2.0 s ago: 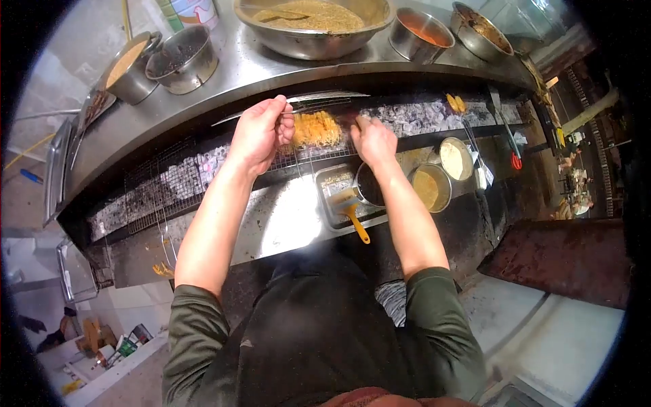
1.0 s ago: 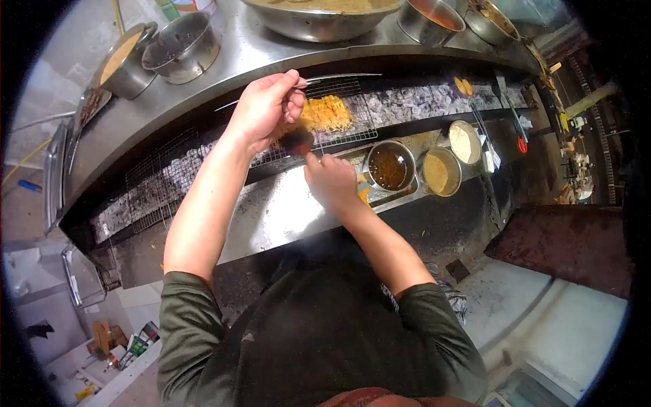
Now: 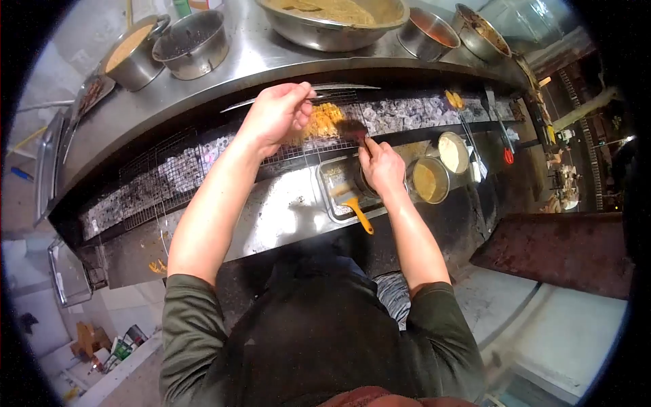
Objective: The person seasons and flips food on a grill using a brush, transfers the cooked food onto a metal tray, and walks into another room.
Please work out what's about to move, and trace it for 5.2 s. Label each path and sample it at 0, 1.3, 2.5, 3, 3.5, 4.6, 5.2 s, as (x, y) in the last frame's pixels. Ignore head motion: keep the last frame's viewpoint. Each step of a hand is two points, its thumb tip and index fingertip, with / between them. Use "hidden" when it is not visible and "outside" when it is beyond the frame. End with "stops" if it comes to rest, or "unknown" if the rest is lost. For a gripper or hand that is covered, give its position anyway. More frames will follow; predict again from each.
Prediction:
wire grill basket: (321, 122) (322, 120) (294, 125) (307, 120) (328, 116) (328, 116) (319, 121)
orange grilled food: (320, 121) (299, 144) (297, 122) stops
dark sauce brush: (354, 132) (440, 133) (272, 148) (445, 70) (507, 47) stops
left hand: (307, 85)/(313, 98) (321, 219)/(322, 218) (323, 168)/(326, 167) (318, 172)/(322, 176) (328, 210)/(309, 218) (363, 221)/(351, 226) (327, 187)/(304, 184)
right hand: (364, 150)/(369, 142) (468, 173)/(474, 166) (275, 148)/(286, 147) (484, 80)/(480, 71) (530, 69)/(536, 67) (466, 134)/(459, 136) (482, 163)/(487, 157)

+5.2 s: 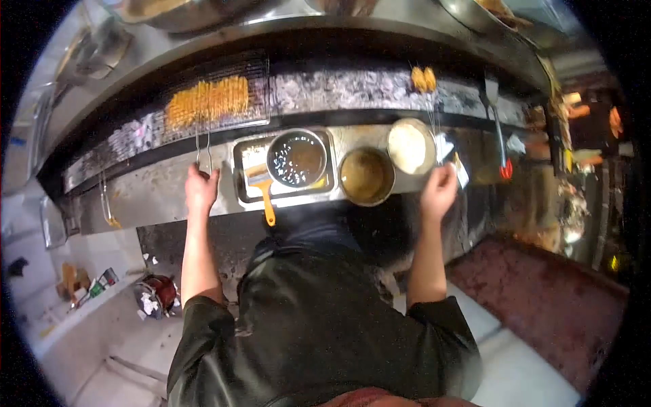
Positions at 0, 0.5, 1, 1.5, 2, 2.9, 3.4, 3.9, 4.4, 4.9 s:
wire grill basket: (212, 100) (203, 97) (199, 98) (204, 97) (205, 101) (201, 99) (211, 95) (202, 94) (193, 99) (182, 104)
dark sauce brush: (513, 20) (513, 20) (513, 20) (513, 20) (513, 20) (513, 20) (503, 15) (495, 3) stops
orange-handled basting brush: (264, 191) (264, 191) (264, 191) (264, 191) (264, 191) (257, 189) (266, 189) (266, 189) (258, 186) (254, 149)
left hand: (217, 170)/(198, 165) (213, 166)/(194, 158) (206, 169)/(194, 158) (211, 174)/(198, 170) (202, 168)/(200, 174) (206, 167)/(202, 175) (203, 166)/(203, 174) (198, 161)/(198, 171) (190, 159)/(191, 162) (187, 154)/(191, 156)
right hand: (436, 169)/(449, 162) (357, 173)/(354, 157) (357, 170)/(357, 165) (360, 170)/(367, 161) (338, 178)/(346, 181) (279, 209)/(287, 198) (521, 7)/(540, 13) (475, 43)/(470, 41) (269, 210)/(276, 198) (260, 208)/(266, 188)

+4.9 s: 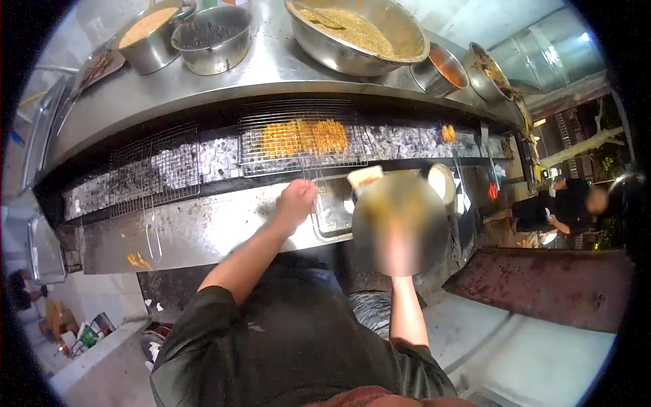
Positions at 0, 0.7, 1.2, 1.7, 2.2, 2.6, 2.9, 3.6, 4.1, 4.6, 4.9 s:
orange-handled basting brush: (370, 187) (344, 153) (341, 150) (331, 150) (316, 152) (315, 155) (343, 146) (326, 159) (326, 142) (297, 154) (320, 154)
right hand: (382, 234)/(387, 217) (349, 179)/(354, 168) (345, 175)/(351, 166) (342, 175)/(345, 165) (327, 177)/(330, 167) (326, 178)/(329, 167) (346, 173)/(354, 164) (334, 186)/(338, 175) (329, 164)/(335, 154) (316, 177)/(316, 166) (330, 175)/(334, 166)

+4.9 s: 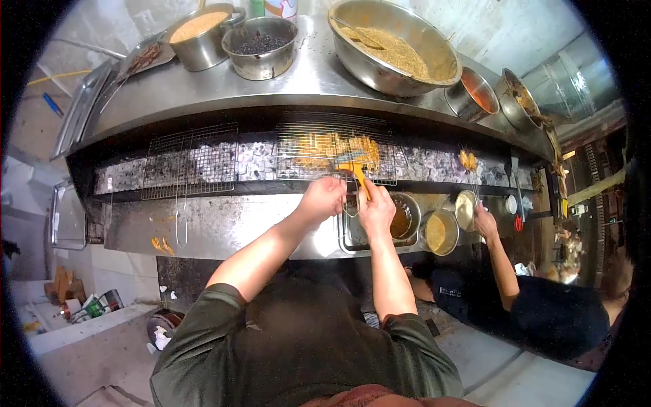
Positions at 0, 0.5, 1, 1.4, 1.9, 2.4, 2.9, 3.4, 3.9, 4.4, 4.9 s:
wire grill basket: (337, 149) (343, 149) (343, 150) (345, 149) (360, 153) (380, 164) (375, 156) (363, 150) (380, 156) (392, 160) (390, 150)
orange-handled basting brush: (353, 167) (345, 163) (397, 176) (354, 169) (363, 163) (363, 181) (396, 168) (370, 174) (367, 246) stops
left hand: (345, 184)/(346, 193) (345, 180)/(348, 184) (345, 185)/(341, 175) (346, 179)/(347, 172) (348, 158)/(353, 159) (349, 140)/(354, 145) (347, 173)/(350, 174) (344, 183)/(347, 183) (359, 149)/(357, 148) (366, 141)/(361, 134) (369, 131)/(363, 129)
right hand: (361, 188)/(365, 180) (352, 179)/(355, 171) (403, 200)/(406, 194) (361, 193)/(366, 184) (376, 182)/(379, 175) (381, 199)/(383, 195) (401, 187)/(405, 183) (374, 199)/(381, 191) (383, 265)/(385, 260) (442, 240)/(446, 239) (424, 229)/(425, 230)

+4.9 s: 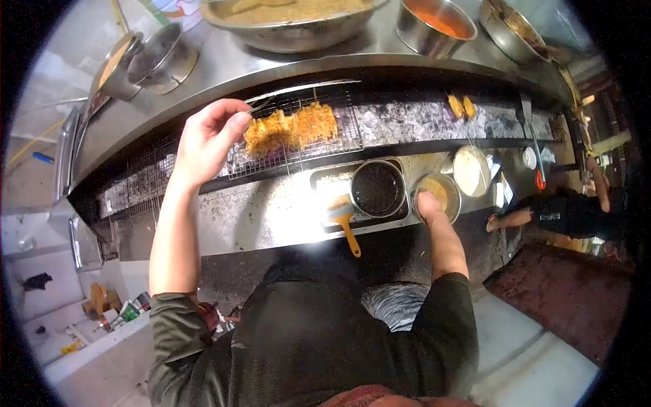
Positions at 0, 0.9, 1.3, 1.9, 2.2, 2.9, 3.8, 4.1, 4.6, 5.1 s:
wire grill basket: (291, 127) (212, 155) (211, 155) (234, 167) (286, 139) (294, 138) (276, 126) (270, 129) (251, 146) (208, 157)
orange grilled food: (291, 128) (291, 128) (291, 128) (291, 128) (291, 128) (287, 138) (277, 126) stops
left hand: (246, 117)/(249, 113) (236, 96)/(237, 96) (236, 93)/(241, 94) (242, 128)/(241, 122) (287, 213)/(268, 215) (283, 217)/(266, 198) (289, 192)/(295, 186) (275, 189)/(272, 194) (235, 154)/(245, 166) (217, 110)/(220, 110)
right hand: (418, 198)/(421, 198) (308, 106)/(311, 102) (306, 108)/(309, 109) (327, 116)/(330, 113) (447, 188)/(444, 187) (420, 189)/(420, 190) (441, 184)/(440, 185) (446, 183)/(445, 183) (398, 157)/(395, 156) (323, 111)/(329, 106)

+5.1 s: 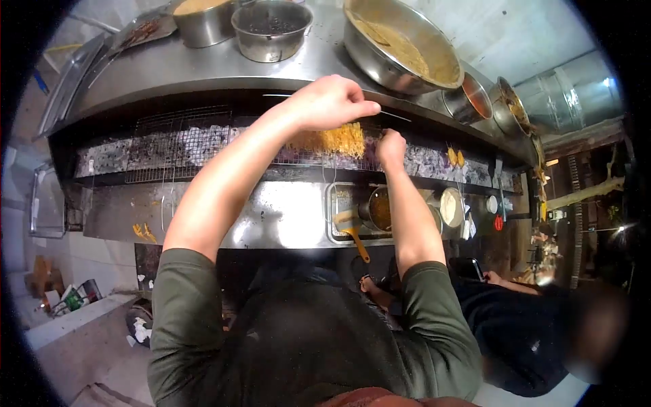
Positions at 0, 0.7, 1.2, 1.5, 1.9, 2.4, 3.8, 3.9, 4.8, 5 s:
wire grill basket: (330, 140) (316, 138) (381, 151) (383, 151) (391, 145) (384, 116) (368, 171) (389, 181) (309, 141) (309, 142)
orange grilled food: (330, 138) (330, 138) (330, 138) (330, 138) (330, 138) hidden (367, 178) (388, 186) (319, 143) (323, 140)
rectangular metal tray: (466, 270) (466, 270) (466, 270) (468, 244) (465, 245) (326, 147) (368, 176) (393, 190) (326, 148) (329, 148)
left hand: (375, 110)/(355, 108) (375, 107)/(358, 107) (373, 103)/(360, 109) (353, 109)/(348, 112) (366, 113)/(359, 115) (376, 111)/(359, 112) (268, 257)/(266, 248) (237, 263)/(236, 257) (277, 191)/(283, 198) (288, 166)/(294, 178)
right hand: (377, 137)/(380, 134) (362, 128)/(362, 129) (411, 185)/(412, 175) (469, 263)/(480, 252) (487, 251)/(491, 256) (396, 157)/(387, 154) (361, 233)/(363, 214) (368, 250)/(377, 231) (336, 182)/(343, 179) (348, 154)/(358, 155)

